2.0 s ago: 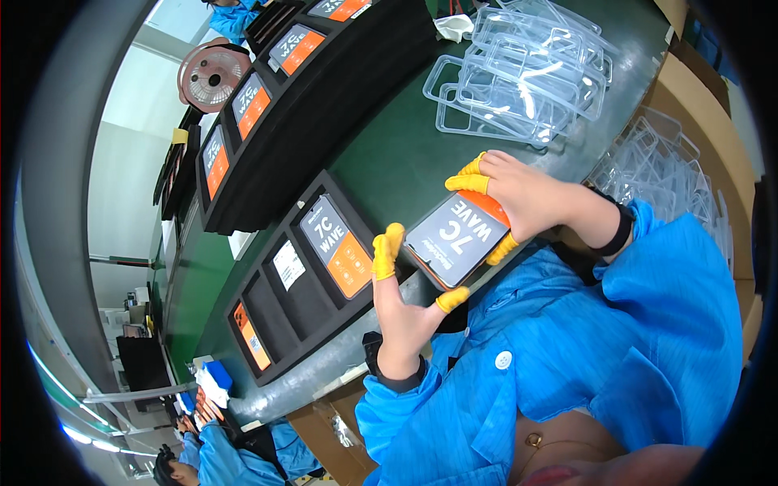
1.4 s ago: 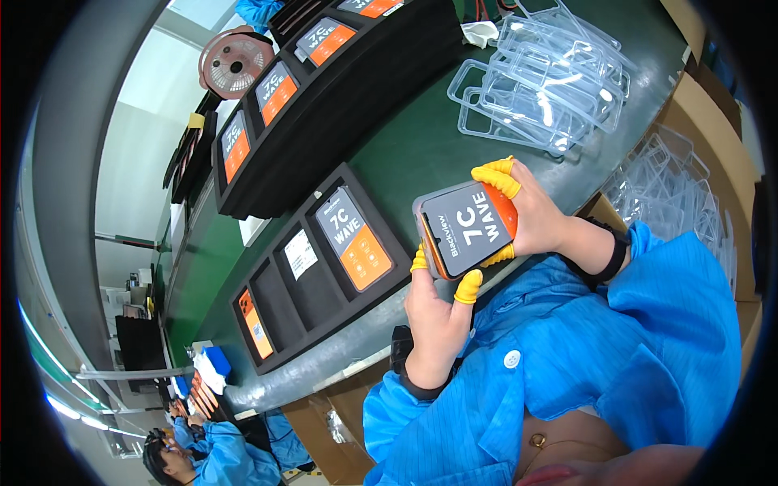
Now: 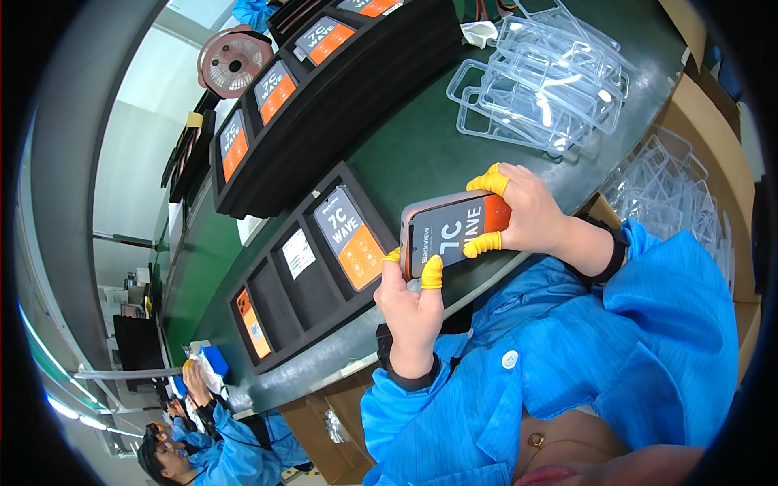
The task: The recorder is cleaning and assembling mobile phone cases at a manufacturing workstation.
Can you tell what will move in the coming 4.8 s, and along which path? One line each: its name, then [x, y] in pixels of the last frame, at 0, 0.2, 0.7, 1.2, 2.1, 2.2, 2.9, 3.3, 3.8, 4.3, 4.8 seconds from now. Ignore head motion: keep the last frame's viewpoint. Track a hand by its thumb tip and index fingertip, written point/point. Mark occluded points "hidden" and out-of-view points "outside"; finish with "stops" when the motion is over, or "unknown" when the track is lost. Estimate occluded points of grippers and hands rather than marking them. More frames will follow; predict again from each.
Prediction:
orange 7C Wave smartphone: [456, 233] [455, 228] [459, 216] [574, 80] [456, 200] [450, 205] [496, 243] [627, 92] [640, 94] [488, 219] [508, 247]
clear plastic phone case: [452, 231] [452, 226] [447, 234] [434, 186] [473, 242] [473, 242] [492, 219] [454, 201] [486, 212] [510, 255] [504, 229]
left hand: [436, 257]/[417, 251] [443, 255]/[423, 247] [450, 256]/[433, 240] [471, 261]/[485, 245] [437, 264]/[419, 214] [436, 264]/[421, 217] [458, 267]/[437, 213] [390, 236]/[414, 238] [439, 230]/[449, 237] [479, 287]/[454, 234] [490, 279]/[454, 225]
right hand: [474, 254]/[476, 184] [477, 262]/[473, 175] [491, 241]/[465, 192] [611, 73]/[580, 59] [495, 202]/[501, 186] [491, 215]/[498, 194] [518, 251]/[521, 231] [647, 120]/[642, 98] [674, 116]/[658, 85] [536, 221]/[538, 182] [545, 264]/[536, 248]

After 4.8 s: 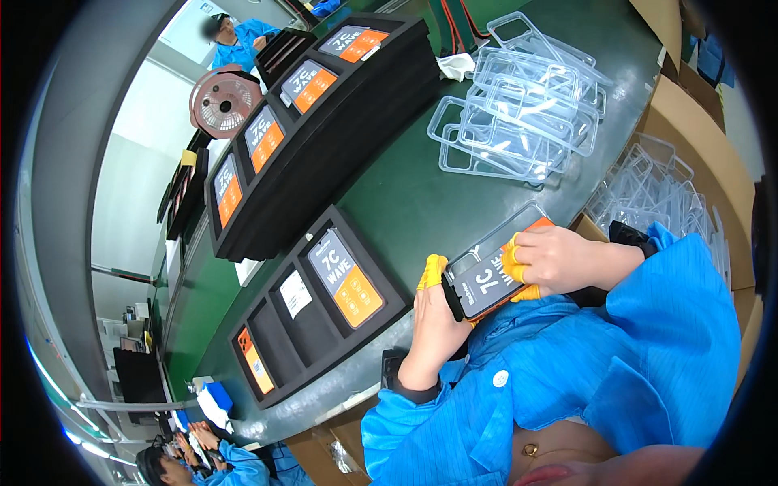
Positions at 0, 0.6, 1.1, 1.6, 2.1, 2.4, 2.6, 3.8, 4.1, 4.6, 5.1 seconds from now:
orange 7C Wave smartphone: [498, 273] [457, 255] [450, 259] [452, 257] [422, 269] [283, 323] [297, 318] [304, 315] stops
clear plastic phone case: [494, 256] [454, 256] [447, 257] [450, 253] [423, 264] [283, 321] [298, 317] [305, 313] stops
orange 7C Wave smartphone: [255, 361] [255, 361] [255, 361] [255, 361] [255, 361] [255, 361] [255, 361] [253, 347] [253, 353] [294, 319] [394, 237]
clear plastic phone case: hidden hidden hidden hidden hidden hidden [510, 152] [478, 238] [472, 243] [459, 248] [478, 228]
left hand: [480, 307]/[442, 259] [475, 306]/[422, 265] [442, 292]/[421, 282] [440, 306]/[409, 266] [455, 316]/[453, 306] [294, 350]/[303, 344] [299, 342]/[309, 340] [260, 359]/[252, 368] [259, 368]/[253, 376] [242, 375]/[242, 366] [370, 253]/[371, 236]
right hand: [533, 289]/[522, 275] [484, 277]/[466, 198] [461, 269]/[457, 210] [463, 266]/[464, 231] [458, 303]/[443, 244] [504, 151]/[510, 114] [509, 157]/[506, 124] [468, 288]/[466, 273] [487, 234]/[484, 215] [478, 234]/[479, 230] [396, 227]/[393, 224]

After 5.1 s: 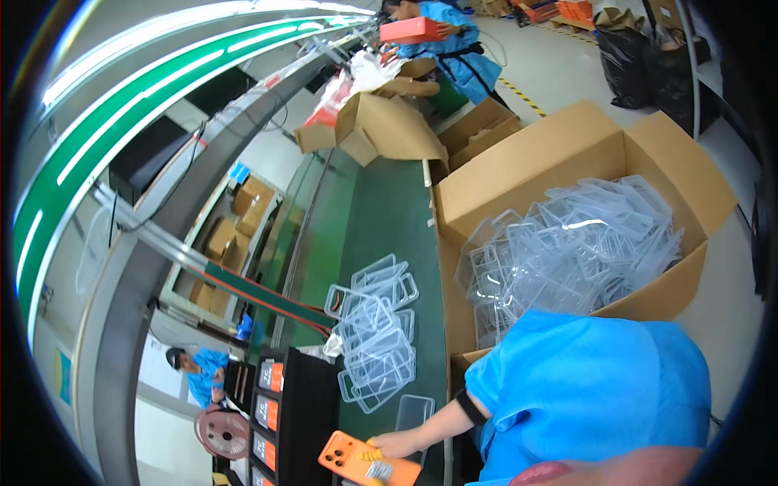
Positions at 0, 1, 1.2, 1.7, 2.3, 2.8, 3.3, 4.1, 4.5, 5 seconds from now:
orange 7C Wave smartphone: [370, 464] [406, 448] [399, 457] [388, 460] [390, 460] [387, 460] [393, 457] [391, 454] [395, 457] [398, 433]
clear plastic phone case: [413, 425] [401, 450] [395, 457] [385, 459] [389, 460] [391, 460] [400, 456] [393, 453] [396, 456] [401, 432]
left hand: [367, 480]/[364, 471] [414, 465]/[376, 463] [411, 474]/[362, 475] [398, 476]/[382, 468] [412, 475]/[390, 470] [402, 475]/[382, 472] [404, 472]/[393, 475] [394, 470]/[388, 473] [397, 470]/[388, 471] [448, 445]/[442, 440]
right hand: [363, 460]/[367, 459] [432, 440]/[388, 431] [429, 451]/[380, 439] [418, 453]/[373, 436] [418, 460]/[372, 433] [429, 467]/[373, 434] [420, 461]/[381, 427] [407, 447]/[391, 429] [407, 452]/[393, 432] [396, 451]/[388, 441]

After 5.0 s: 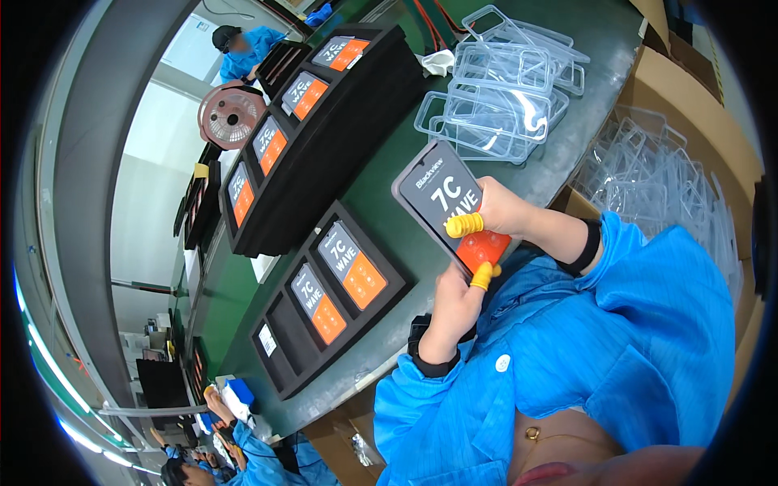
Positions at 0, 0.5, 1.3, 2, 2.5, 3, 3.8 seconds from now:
orange 7C Wave smartphone: [317, 304] [317, 304] [317, 304] [307, 281] [280, 91] [285, 87] [285, 87]
clear plastic phone case: [317, 304] [317, 304] [317, 304] [307, 281] [280, 91] [285, 87] [285, 87]
orange 7C Wave smartphone: [452, 209] [411, 259] [280, 350] [234, 377] [212, 195] [224, 198] [224, 198]
clear plastic phone case: [451, 209] [411, 259] [280, 350] [234, 377] [212, 195] [224, 198] [224, 198]
black four-slot foam tray: [321, 304] [321, 304] [321, 304] [296, 287] [258, 123] [273, 119] [273, 119]
left hand: [492, 269]/[486, 254] [395, 315]/[407, 296] [254, 383]/[247, 382] [242, 421]/[248, 411] [203, 232]/[212, 226] [211, 238]/[211, 247] [431, 210]/[424, 195]
right hand: [446, 235]/[437, 211] [452, 228]/[441, 210] [440, 222]/[439, 201] [425, 193]/[420, 167] [354, 19]/[360, 15] [372, 8]/outside [428, 103]/[431, 74]

